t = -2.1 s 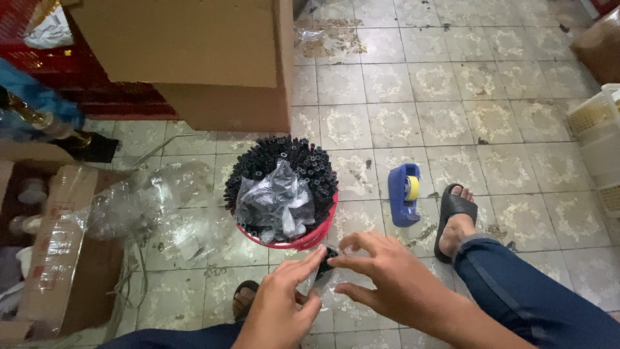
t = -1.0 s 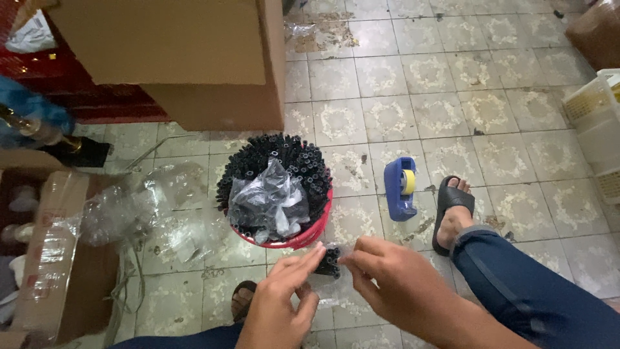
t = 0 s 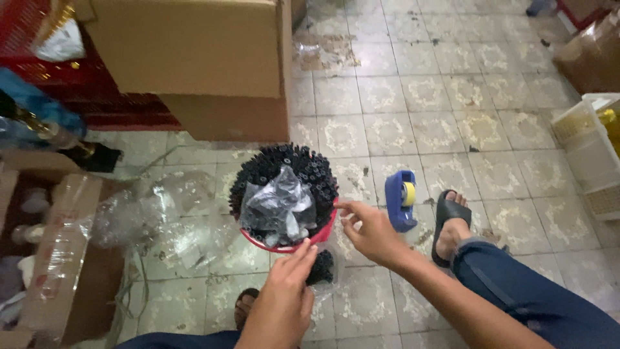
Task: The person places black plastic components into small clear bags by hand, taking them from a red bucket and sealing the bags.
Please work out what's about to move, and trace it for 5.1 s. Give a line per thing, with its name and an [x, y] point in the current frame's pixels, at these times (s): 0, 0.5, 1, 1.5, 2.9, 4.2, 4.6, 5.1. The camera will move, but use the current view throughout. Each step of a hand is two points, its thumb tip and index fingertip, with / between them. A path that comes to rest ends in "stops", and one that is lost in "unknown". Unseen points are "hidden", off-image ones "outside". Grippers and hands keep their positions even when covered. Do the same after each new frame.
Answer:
small clear bag of black tubes: [322, 268] [319, 271] [318, 270] [320, 270] [322, 278] [332, 280] stops
black plastic tubes: hidden hidden hidden [330, 189] [452, 269] [339, 293] hidden hidden
left hand: [304, 292]/[317, 248] [302, 290]/[314, 247] [304, 288]/[311, 247] [304, 285]/[312, 246] [315, 291]/[319, 251] [322, 311]/[334, 264] [314, 305]/[324, 258] [309, 303]/[326, 259]
right hand: [344, 222]/[333, 206] [319, 210]/[314, 206] [330, 209]/[316, 200] [327, 197]/[331, 189] [570, 272]/[534, 264] [347, 305]/[333, 295] [349, 310]/[327, 297] [349, 294]/[352, 291]

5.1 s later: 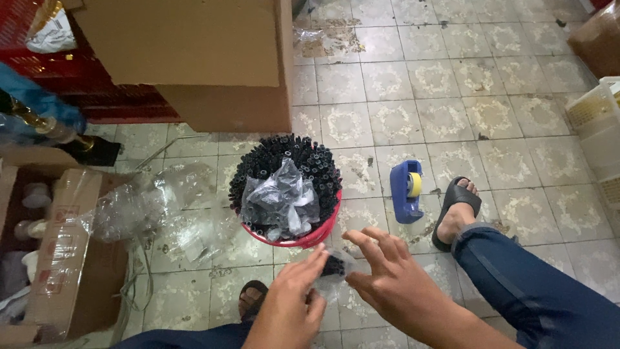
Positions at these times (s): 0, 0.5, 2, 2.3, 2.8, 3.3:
small clear bag of black tubes: [333, 270] [335, 268] [334, 270] [336, 275] [318, 277] [315, 278]
left hand: [313, 297]/[331, 251] [315, 298]/[332, 250] [315, 297]/[331, 253] [314, 299]/[334, 255] [301, 296]/[316, 252] [300, 297]/[313, 251]
right hand: [354, 287]/[358, 284] [358, 278]/[354, 275] [373, 270]/[346, 264] [373, 230]/[361, 220] [336, 189]/[336, 176] [339, 187]/[340, 186]

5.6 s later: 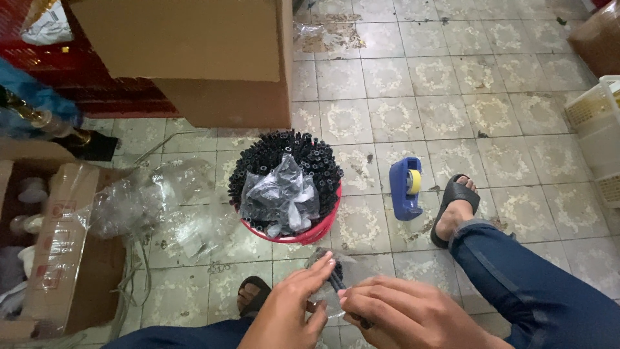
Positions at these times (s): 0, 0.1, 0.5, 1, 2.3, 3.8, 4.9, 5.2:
small clear bag of black tubes: [337, 276] [336, 277] [337, 278] [332, 278] [330, 277] [328, 275] [324, 285] [326, 286]
black plastic tubes: hidden [345, 295] [337, 299] [338, 283] hidden hidden hidden hidden
left hand: [321, 308]/[336, 261] [320, 307]/[336, 262] [321, 306]/[335, 261] [320, 303]/[335, 259] [309, 300]/[327, 256] [309, 300]/[324, 262] [307, 307]/[321, 269] [308, 305]/[321, 267]

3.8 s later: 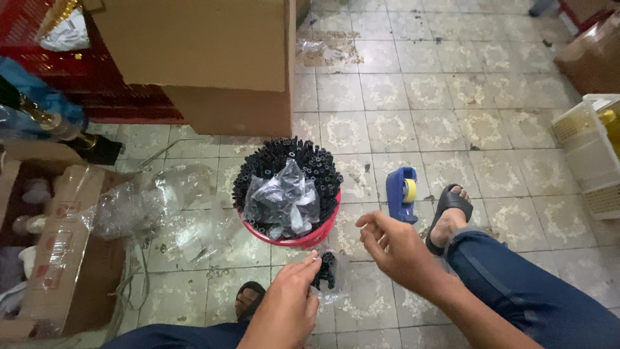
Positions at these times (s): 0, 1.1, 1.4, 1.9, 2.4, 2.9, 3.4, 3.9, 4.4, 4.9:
small clear bag of black tubes: [326, 272] [323, 281] [324, 283] [324, 282] [328, 283] [335, 283] [331, 284] [332, 282] [331, 283] [328, 278]
black plastic tubes: hidden hidden hidden [334, 199] [444, 210] [385, 314] [351, 292] [340, 290] hidden hidden
left hand: [308, 296]/[322, 261] [306, 302]/[320, 266] [307, 300]/[320, 265] [310, 299]/[319, 262] [318, 303]/[325, 266] [319, 306]/[331, 266] [319, 308]/[331, 267] [314, 310]/[330, 266] [318, 304]/[328, 264] [315, 304]/[327, 266]
right hand: [364, 233]/[359, 230] [330, 216]/[331, 213] [326, 215]/[324, 211] [330, 204]/[325, 200] [496, 186]/[482, 179] [392, 332]/[384, 312] [356, 312]/[347, 297] [341, 306]/[334, 294] [338, 324]/[324, 312] [338, 303]/[334, 293]

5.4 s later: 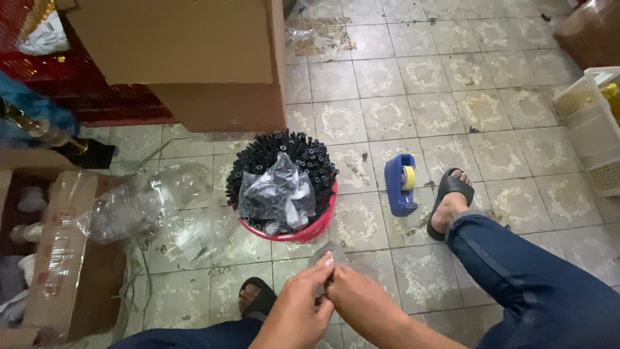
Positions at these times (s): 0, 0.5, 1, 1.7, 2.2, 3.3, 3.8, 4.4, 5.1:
small clear bag of black tubes: [327, 260] [328, 262] [336, 252] [336, 252] [332, 242] [332, 243] [334, 255] [325, 263] [325, 261]
left hand: [322, 300]/[337, 265] [307, 271]/[317, 241] [317, 261]/[326, 237] [313, 266]/[325, 242] [299, 238]/[297, 217] [312, 258]/[341, 256] [317, 260]/[331, 246] [313, 266]/[323, 240] [311, 267]/[321, 240]
right hand: [339, 293]/[326, 280] [347, 276]/[354, 276] [354, 261]/[357, 262] [363, 253]/[363, 253] [362, 250]/[362, 248] [357, 261]/[354, 257] [351, 208]/[346, 202] [338, 189]/[335, 185] [333, 191]/[330, 184]

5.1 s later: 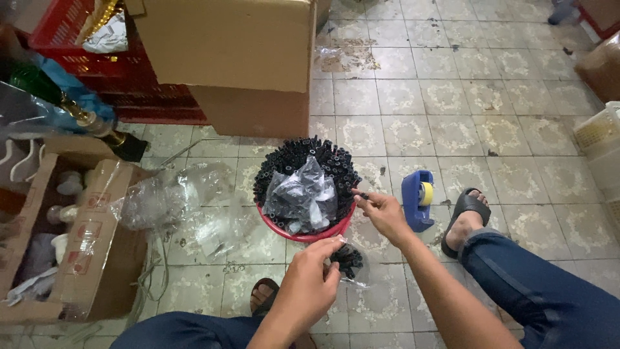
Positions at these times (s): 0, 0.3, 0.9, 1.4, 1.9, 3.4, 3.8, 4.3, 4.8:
black plastic tubes: [357, 196] [367, 188] [401, 203] [395, 212] [456, 284] hidden hidden hidden hidden
left hand: [335, 266]/[345, 241] [334, 265]/[344, 241] [327, 260]/[338, 237] [331, 261]/[339, 238] [332, 267]/[342, 242] [331, 271]/[341, 241] [339, 275]/[353, 239] [337, 277]/[353, 239] [336, 285]/[353, 255]
right hand: [356, 198]/[352, 192] [381, 180]/[374, 173] [408, 200]/[409, 198] [403, 204]/[402, 203] [503, 323]/[459, 274] [365, 267]/[347, 245] [370, 256]/[361, 249] [376, 254]/[375, 252] [349, 285]/[338, 267]

